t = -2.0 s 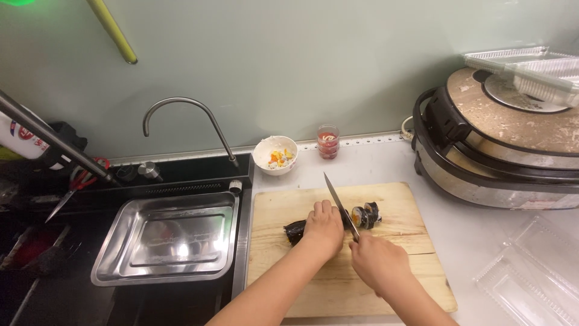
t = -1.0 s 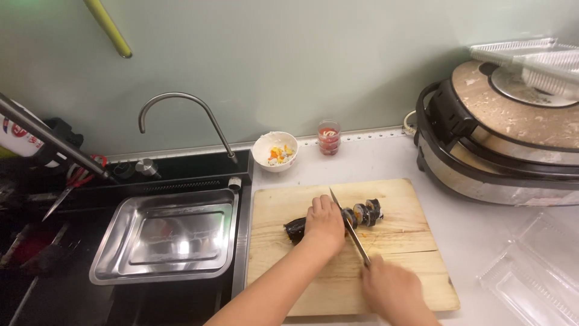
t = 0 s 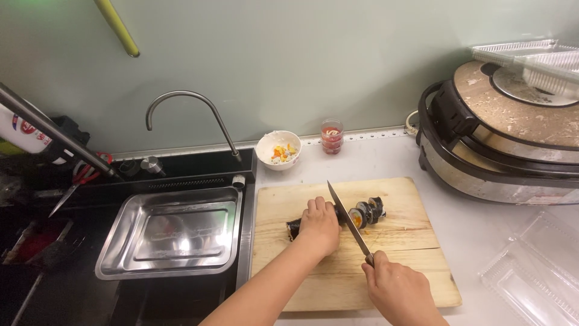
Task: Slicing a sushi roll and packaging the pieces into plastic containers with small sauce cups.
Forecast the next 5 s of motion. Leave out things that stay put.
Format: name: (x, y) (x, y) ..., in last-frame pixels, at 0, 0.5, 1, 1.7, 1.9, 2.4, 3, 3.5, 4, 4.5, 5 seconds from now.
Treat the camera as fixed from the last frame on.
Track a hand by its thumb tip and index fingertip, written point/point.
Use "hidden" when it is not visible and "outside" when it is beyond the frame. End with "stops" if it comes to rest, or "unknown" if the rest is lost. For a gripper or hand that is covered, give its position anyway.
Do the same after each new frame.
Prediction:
kitchen knife: (356, 233) (348, 223) (347, 227) (356, 249) (353, 224) (344, 228) (330, 210) (329, 213) (331, 219) (347, 228) (336, 229)
left hand: (339, 229)/(323, 206) (338, 231)/(324, 207) (330, 228)/(322, 205) (335, 236)/(321, 206) (337, 242)/(325, 213) (327, 230)/(313, 200) (320, 230)/(314, 209) (322, 232)/(313, 206) (321, 229)/(314, 207) (324, 243)/(316, 207) (321, 235)/(304, 197)
right hand: (365, 263)/(381, 271) (354, 250)/(368, 255) (355, 255)/(370, 261) (367, 277)/(380, 281) (361, 249)/(373, 259) (354, 257)/(369, 264) (337, 236)/(350, 243) (336, 236)/(349, 248) (340, 244)/(352, 248) (356, 257)/(369, 268) (344, 258)/(359, 262)

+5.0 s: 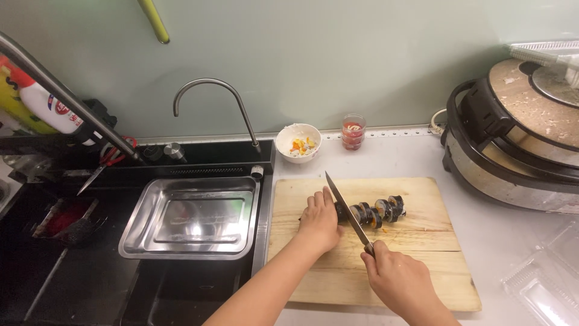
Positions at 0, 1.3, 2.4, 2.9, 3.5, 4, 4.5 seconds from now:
kitchen knife: (356, 225) (350, 221) (364, 250) (360, 222) (351, 231) (344, 220) (342, 221)
left hand: (339, 230)/(324, 191) (331, 225)/(327, 204) (340, 228)/(323, 193) (339, 228)/(327, 206) (334, 229)/(323, 206) (328, 226)/(323, 206) (327, 229)/(321, 203)
right hand: (364, 254)/(378, 259) (357, 245)/(369, 254) (377, 283)/(392, 287) (367, 251)/(379, 262) (359, 263)/(374, 269) (350, 248)/(362, 251) (347, 248)/(358, 249)

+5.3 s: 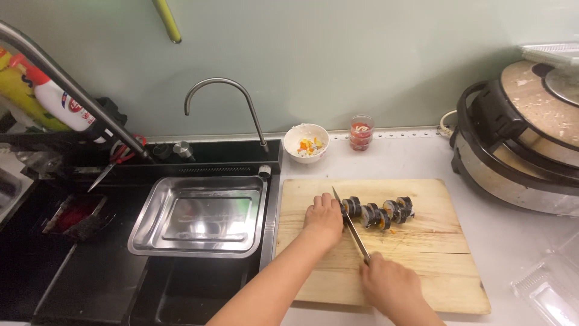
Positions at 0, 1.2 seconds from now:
kitchen knife: (356, 236) (340, 218)
left hand: (334, 227)/(330, 204) (322, 225)/(317, 204)
right hand: (362, 264)/(376, 269) (347, 240)/(360, 245)

